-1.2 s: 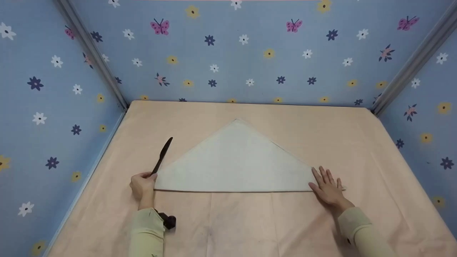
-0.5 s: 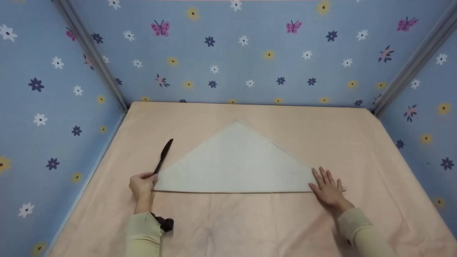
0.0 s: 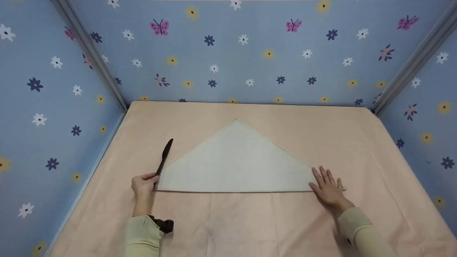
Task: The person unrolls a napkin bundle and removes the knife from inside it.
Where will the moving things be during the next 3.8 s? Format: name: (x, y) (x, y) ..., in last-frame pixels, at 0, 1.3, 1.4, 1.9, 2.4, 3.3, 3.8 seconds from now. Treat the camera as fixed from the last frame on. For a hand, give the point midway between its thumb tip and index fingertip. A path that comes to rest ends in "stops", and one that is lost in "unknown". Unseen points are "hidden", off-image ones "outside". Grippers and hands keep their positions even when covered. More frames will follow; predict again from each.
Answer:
black plastic knife: (164, 159) (180, 143) (182, 141) (188, 135) (191, 130) stops
left hand: (152, 172) (171, 153) (173, 151) (179, 143) (183, 137) (184, 139) (184, 142)

